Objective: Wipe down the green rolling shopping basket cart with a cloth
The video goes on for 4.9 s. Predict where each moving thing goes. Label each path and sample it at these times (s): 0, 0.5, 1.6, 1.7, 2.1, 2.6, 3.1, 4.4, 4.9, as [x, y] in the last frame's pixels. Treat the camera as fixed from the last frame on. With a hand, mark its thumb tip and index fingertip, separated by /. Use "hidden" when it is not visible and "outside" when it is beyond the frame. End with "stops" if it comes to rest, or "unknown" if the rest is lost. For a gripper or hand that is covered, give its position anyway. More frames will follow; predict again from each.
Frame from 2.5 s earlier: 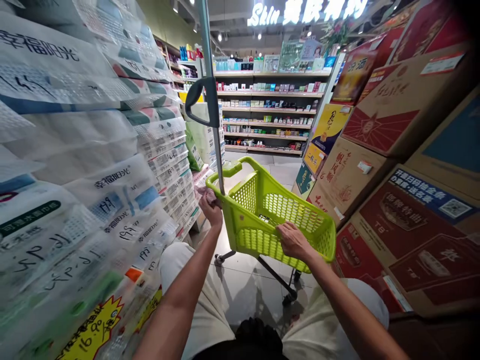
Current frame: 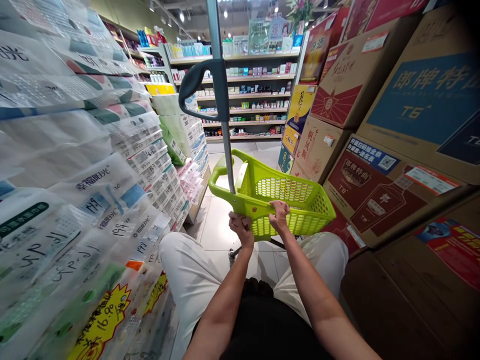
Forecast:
green shopping basket cart: [273, 197] [275, 201] [279, 198] [278, 198] [271, 196] [260, 194] [254, 193] [248, 191] [247, 192]
pinkish-grey cloth: [240, 219] [226, 195] [237, 200] [237, 197] [235, 195] [239, 207] [252, 206] [247, 216] [234, 210]
left hand: [248, 226]/[250, 218] [229, 206]/[229, 193] [237, 204]/[241, 196] [236, 198]/[237, 195] [236, 196]/[234, 199] [239, 210]/[240, 206] [247, 208]/[242, 210] [258, 221]/[250, 214] [241, 212]/[231, 202]
right hand: [271, 216]/[268, 206] [274, 218]/[271, 210] [261, 201]/[252, 200] [260, 201]/[251, 200] [263, 204]/[255, 204] [270, 202]/[264, 207] [272, 201]/[268, 206] [286, 187]/[276, 199] [272, 206]/[268, 203]

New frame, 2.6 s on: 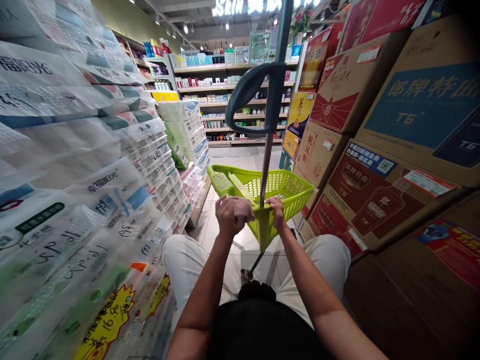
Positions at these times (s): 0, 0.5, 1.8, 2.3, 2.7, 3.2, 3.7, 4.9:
green shopping basket cart: [263, 197] [256, 196] [250, 194] [249, 194] [250, 195] [251, 195] [253, 195] [257, 195]
pinkish-grey cloth: [241, 209] [254, 208] [249, 218] [237, 212] [216, 202] [230, 209] [237, 206] [252, 190]
left hand: [242, 212]/[242, 208] [250, 210]/[244, 212] [260, 223]/[252, 216] [243, 214]/[234, 204] [248, 200]/[245, 191] [247, 209]/[244, 198] [246, 208]/[238, 199] [253, 189]/[246, 193]
right hand: [272, 205]/[266, 209] [274, 204]/[269, 209] [287, 189]/[278, 202] [274, 208]/[270, 205] [269, 206]/[262, 212] [270, 207]/[263, 213] [282, 205]/[272, 212] [284, 205]/[276, 211]

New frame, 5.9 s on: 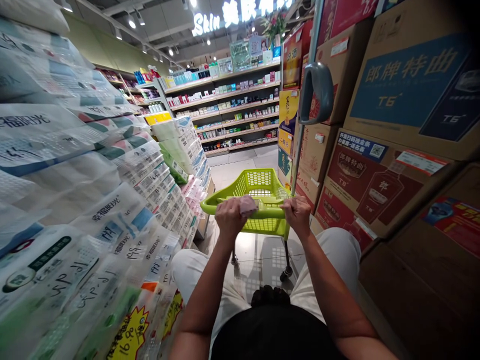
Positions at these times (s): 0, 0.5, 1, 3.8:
green shopping basket cart: [253, 201] [255, 202] [257, 204] [263, 199]
pinkish-grey cloth: [247, 206] [228, 202] [237, 199] [218, 215]
left hand: [244, 205]/[237, 202] [227, 208]/[226, 207] [238, 202]/[232, 204] [223, 209]/[224, 207]
right hand: [285, 200]/[283, 211] [289, 199]/[288, 211] [281, 203]/[280, 209] [298, 195]/[291, 194]

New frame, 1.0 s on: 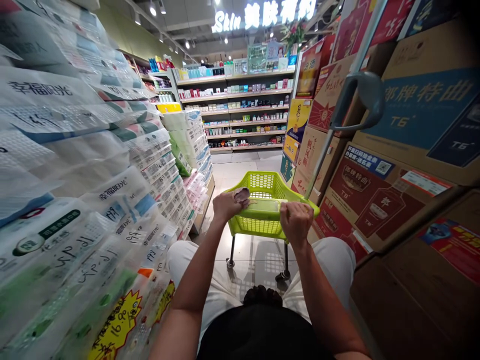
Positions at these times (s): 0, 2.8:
pinkish-grey cloth: [241, 197] [222, 210]
left hand: [243, 200]/[236, 201] [228, 204]/[229, 203]
right hand: [286, 205]/[284, 211] [302, 200]/[295, 198]

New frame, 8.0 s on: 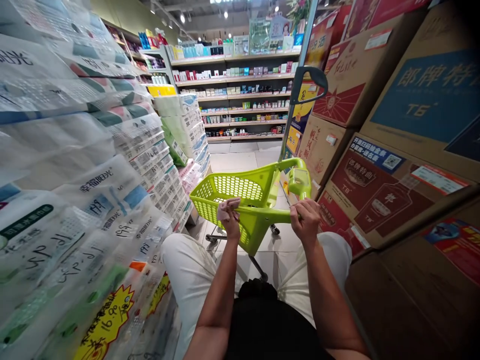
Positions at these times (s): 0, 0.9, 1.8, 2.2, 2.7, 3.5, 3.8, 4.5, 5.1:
pinkish-grey cloth: hidden [227, 219] [257, 210] [253, 209] [229, 209] [189, 211] [191, 222] [207, 224] [237, 215]
right hand: [292, 208]/[291, 216] [293, 205]/[291, 213] [294, 205]/[290, 207] [283, 205]/[280, 205] [268, 209]/[264, 205] [263, 210]/[260, 207] [264, 210]/[261, 206] [272, 211]/[266, 203] [282, 209]/[276, 202]

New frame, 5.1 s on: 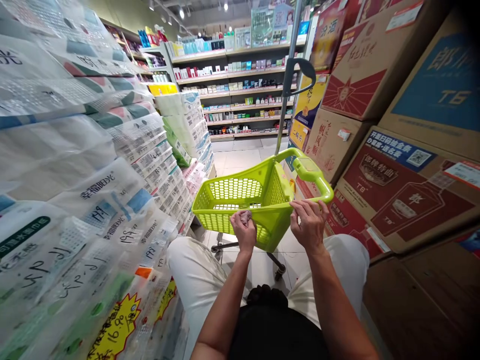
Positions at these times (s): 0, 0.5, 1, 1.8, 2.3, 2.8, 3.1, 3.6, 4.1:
pinkish-grey cloth: [245, 217] [284, 214] [280, 217] [267, 219] [258, 222] [255, 218] [257, 218] [249, 235] [257, 235]
left hand: [250, 221]/[249, 214] [284, 223]/[286, 210] [282, 227]/[287, 219] [273, 225]/[272, 218] [262, 229]/[264, 224] [262, 225]/[254, 214] [259, 226]/[255, 219] [249, 236]/[250, 236] [253, 235]/[251, 224]
right hand: [294, 212]/[288, 204] [305, 211]/[299, 201] [303, 198]/[295, 198] [299, 206]/[293, 206] [298, 208]/[291, 207] [297, 209]/[291, 209] [297, 209]/[291, 209] [297, 209]/[291, 208] [269, 228]/[263, 224]

